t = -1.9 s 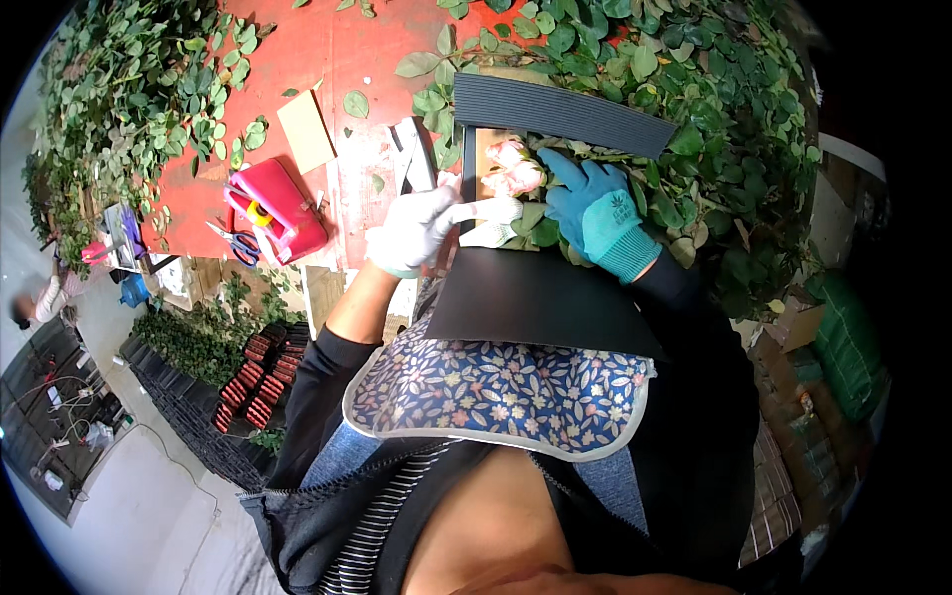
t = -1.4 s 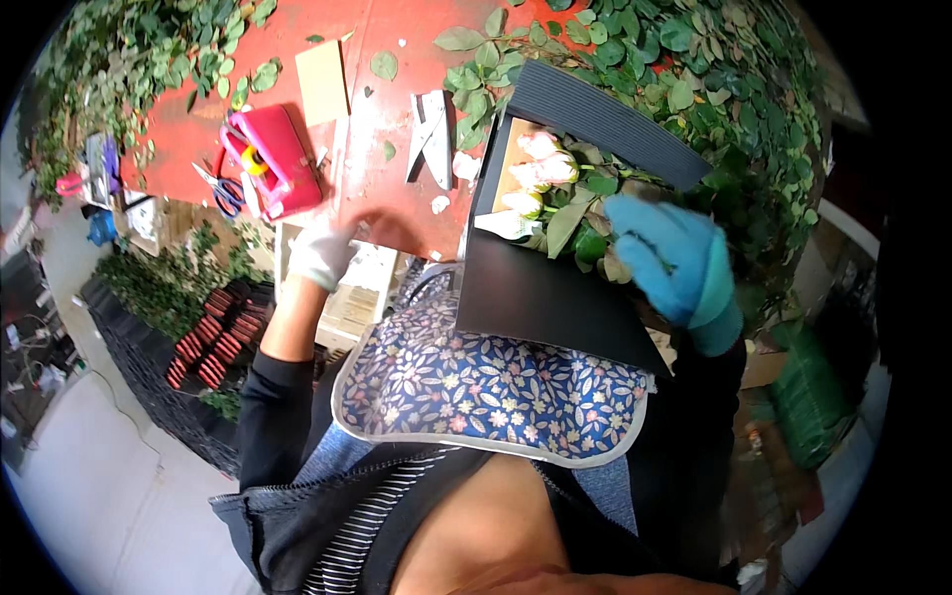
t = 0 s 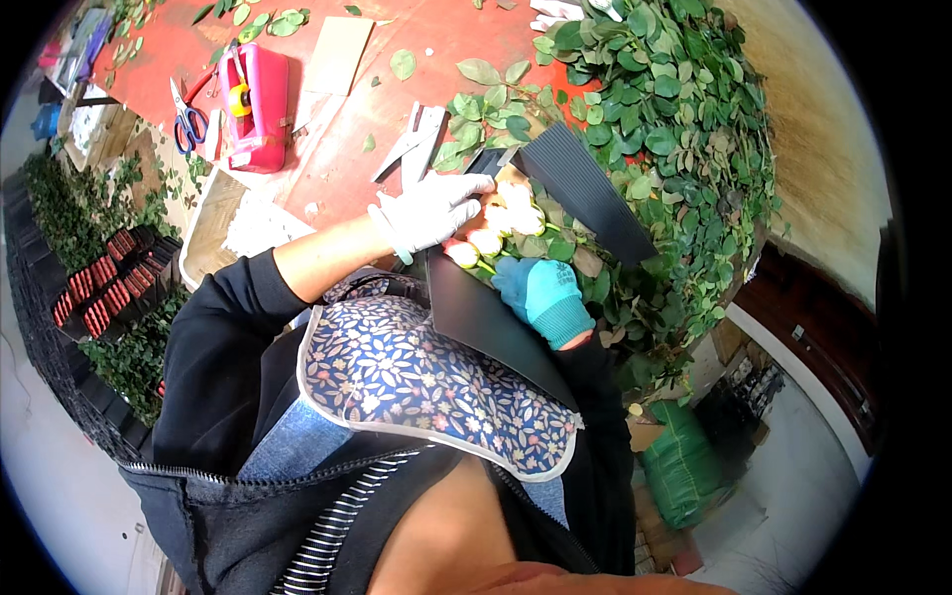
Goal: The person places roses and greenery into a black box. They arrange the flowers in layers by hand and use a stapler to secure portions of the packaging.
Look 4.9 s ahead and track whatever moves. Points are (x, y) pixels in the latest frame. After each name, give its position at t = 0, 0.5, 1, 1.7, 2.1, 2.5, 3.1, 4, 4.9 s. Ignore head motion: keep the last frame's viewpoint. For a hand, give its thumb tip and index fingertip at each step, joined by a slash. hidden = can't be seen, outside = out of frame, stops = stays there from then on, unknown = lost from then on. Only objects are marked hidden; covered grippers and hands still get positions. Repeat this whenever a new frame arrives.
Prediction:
left hand: (474, 208)/(489, 187) (476, 212)/(489, 193) (469, 210)/(482, 190) (471, 222)/(489, 180) (449, 222)/(469, 206) (457, 234)/(471, 221) (449, 260)/(466, 270) (463, 255)/(480, 253) (468, 247)/(493, 243)
right hand: (495, 278)/(508, 279) (494, 279)/(507, 278) (494, 277)/(506, 277) (511, 279)/(514, 281) (503, 280)/(510, 281) (497, 280)/(508, 280) (502, 280)/(514, 277) (517, 257)/(526, 234) (543, 248)/(554, 237)

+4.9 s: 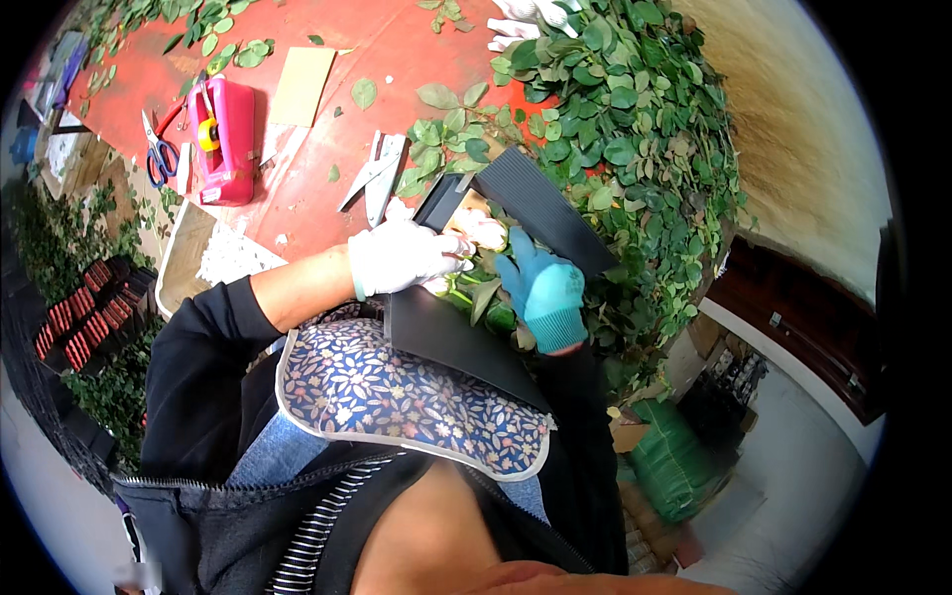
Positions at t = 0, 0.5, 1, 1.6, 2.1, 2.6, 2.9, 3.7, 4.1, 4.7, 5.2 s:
black corrugated sheet: (455, 342) (455, 342) (455, 342) (455, 342) (455, 342) (455, 342) (455, 342) (503, 263) (480, 264) (466, 257) (466, 257)
brown cardboard piece: (300, 86) (300, 86) (300, 86) (300, 86) (300, 86) (300, 86) (300, 86) (300, 86) (300, 86) (309, 63) (318, 113)
bunch of pale pink roses: (482, 259) (475, 260) (464, 261) (461, 246) (451, 248) (452, 247) (459, 253) hidden hidden hidden hidden
left hand: (434, 270)/(457, 263) (433, 268)/(453, 261) (441, 258)/(469, 241) (428, 247)/(449, 236) (421, 254)/(446, 234) (449, 242)/(471, 216) (450, 243)/(470, 218) (447, 282)/(472, 271) (452, 286)/(464, 278) (312, 82)/(298, 60) (302, 109)/(287, 104)
right hand: (507, 265)/(516, 253) (497, 265)/(500, 239) (491, 266)/(488, 233) (502, 233)/(509, 211) (487, 218)/(494, 204) (483, 223)/(493, 199) (497, 280)/(503, 240) (563, 257)/(573, 255) (486, 264)/(490, 226) (481, 271)/(490, 227) (482, 271)/(489, 228)

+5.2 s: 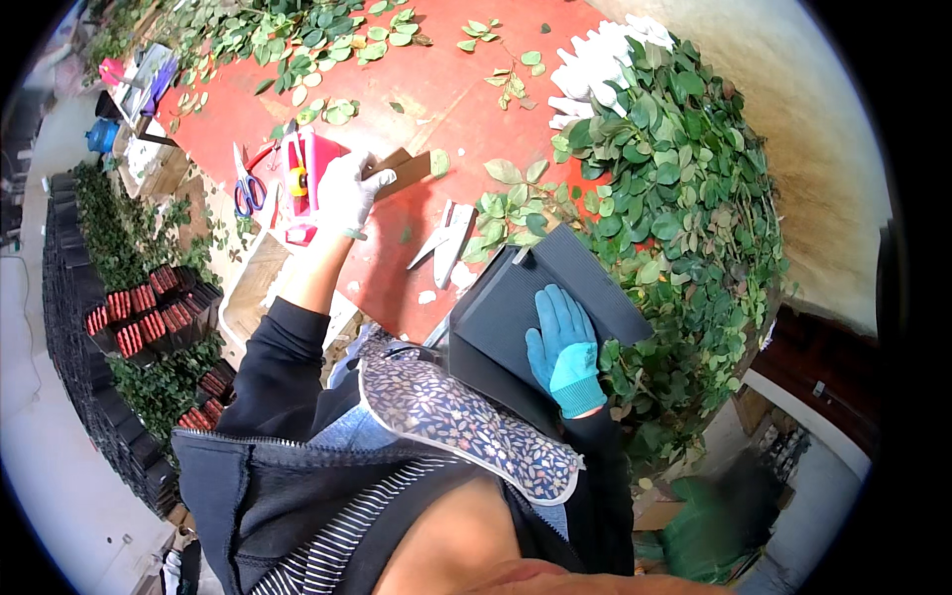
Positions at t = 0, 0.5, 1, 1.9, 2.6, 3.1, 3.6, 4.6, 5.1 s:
brown cardboard piece: (402, 174) (430, 199) (449, 189) stops
brown cardboard piece: (387, 164) (404, 156) stops
left hand: (390, 169)/(376, 162) (388, 157)/(434, 165) (473, 235)/(501, 219) (559, 404)/(599, 393) (546, 419)/(588, 380) (538, 440)/(589, 388) (519, 386)/(579, 373) (540, 394)/(582, 347) (482, 272)/(480, 268)
right hand: (535, 333)/(545, 293) (536, 330)/(544, 296) (555, 345)/(563, 313) (570, 390)/(562, 363) (590, 407)/(559, 386) (529, 389)/(520, 369) (573, 387)/(542, 389) (588, 390)/(546, 368) (599, 383)/(590, 349)

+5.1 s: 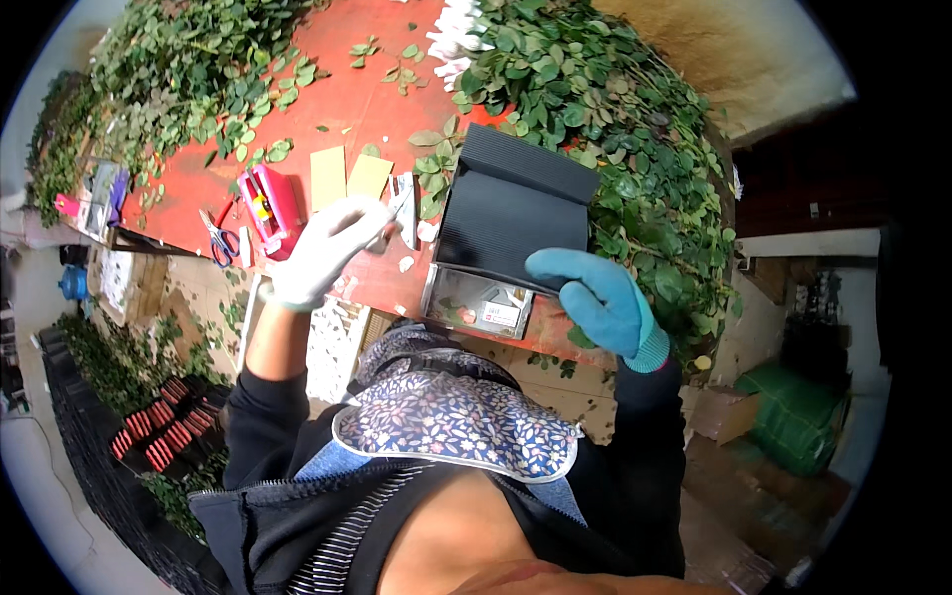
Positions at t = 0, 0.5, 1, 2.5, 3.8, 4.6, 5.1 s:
black corrugated sheet: (515, 231) (495, 261) (495, 265) (505, 290) stops
brown cardboard piece: (366, 183) (366, 183) (366, 183) (337, 189) (459, 261) (473, 264) (471, 261)
left hand: (384, 224)/(389, 227) (462, 277)/(450, 262) (451, 288)/(452, 271) (337, 194)/(326, 180) (430, 248)/(426, 242) (461, 286)/(474, 252) (461, 295)/(470, 247)
right hand: (563, 294)/(539, 264) (559, 270)/(553, 238) (602, 273)/(579, 233) (484, 289)/(484, 240) (476, 313)/(478, 244) (501, 282)/(502, 244) (556, 103)/(552, 94)

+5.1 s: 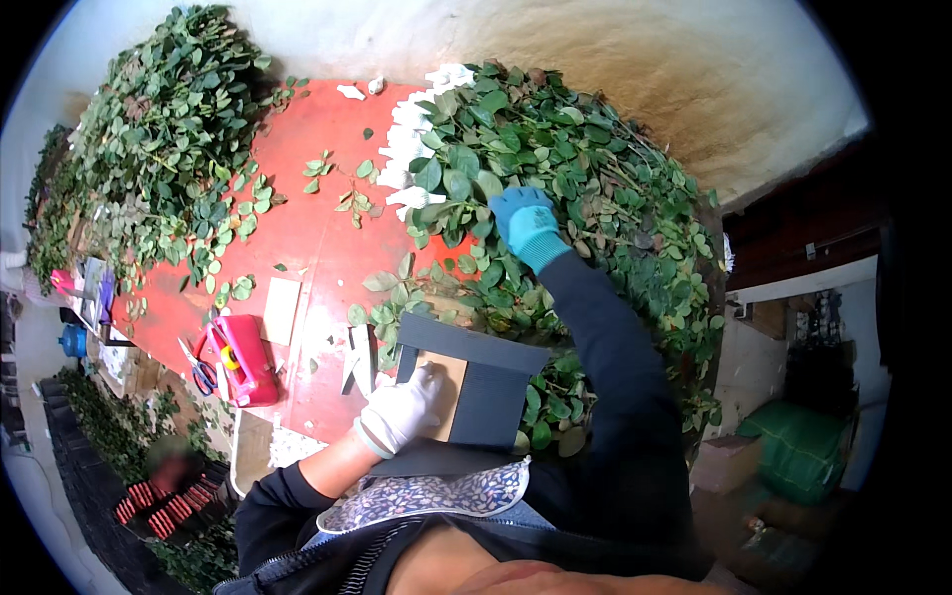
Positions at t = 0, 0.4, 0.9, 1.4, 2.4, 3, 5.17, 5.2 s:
bunch of white-sleeved roses: hidden (486, 145) (482, 112) (459, 199) (507, 237) (514, 423) (484, 437) (484, 437)
white-sleeved rose: hidden hidden hidden hidden (406, 279) (406, 279) (426, 280) (424, 279)
left hand: (435, 413)/(438, 372) (431, 417)/(435, 374) (429, 405)/(438, 374) (432, 422)/(433, 382) (429, 413)/(440, 385) (419, 382)/(437, 372) (424, 441)/(430, 421) (423, 440)/(431, 419)
right hand: (508, 212)/(504, 202) (500, 166)/(502, 144) (526, 132)/(526, 119) (497, 214)/(491, 191) (567, 272)/(550, 238) (558, 449)/(550, 421) (471, 296)/(471, 270) (469, 296)/(469, 271)

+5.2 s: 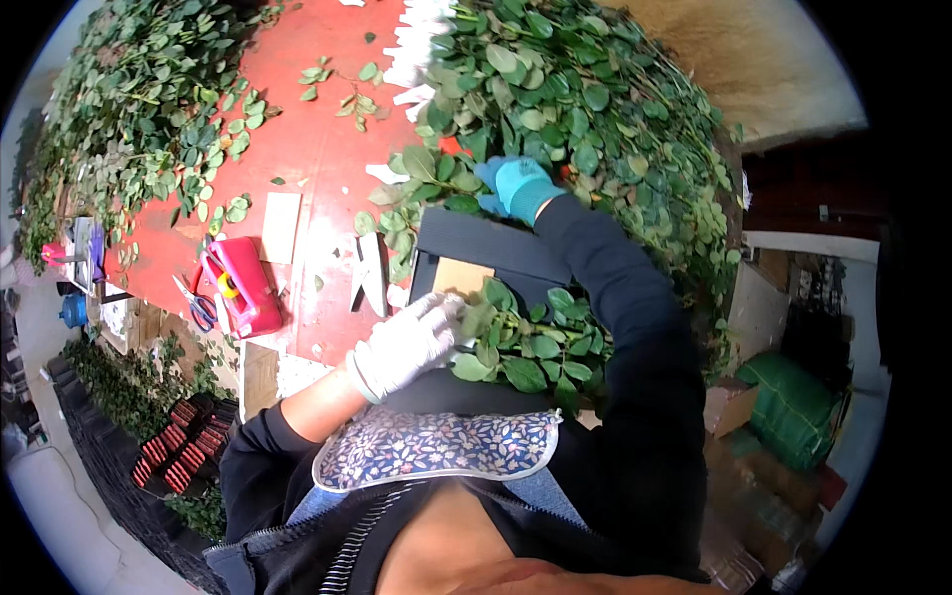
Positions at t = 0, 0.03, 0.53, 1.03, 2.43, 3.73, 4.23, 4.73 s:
white-sleeved rose: (439, 181) (435, 181) (458, 148) (511, 292) (510, 305) stops
white-sleeved rose: hidden hidden hidden hidden hidden hidden (539, 137) (499, 174)
left hand: (444, 359)/(451, 337) (443, 358)/(451, 334) (445, 354)/(461, 300) (440, 347)/(453, 307) (448, 341)/(451, 322) (451, 343)/(454, 311) (444, 337)/(457, 311) (429, 341)/(453, 312)
right hand: (486, 201)/(485, 173) (483, 201)/(481, 175) (570, 173)/(539, 135) (577, 322)/(564, 301) (532, 200)/(523, 182) unknown

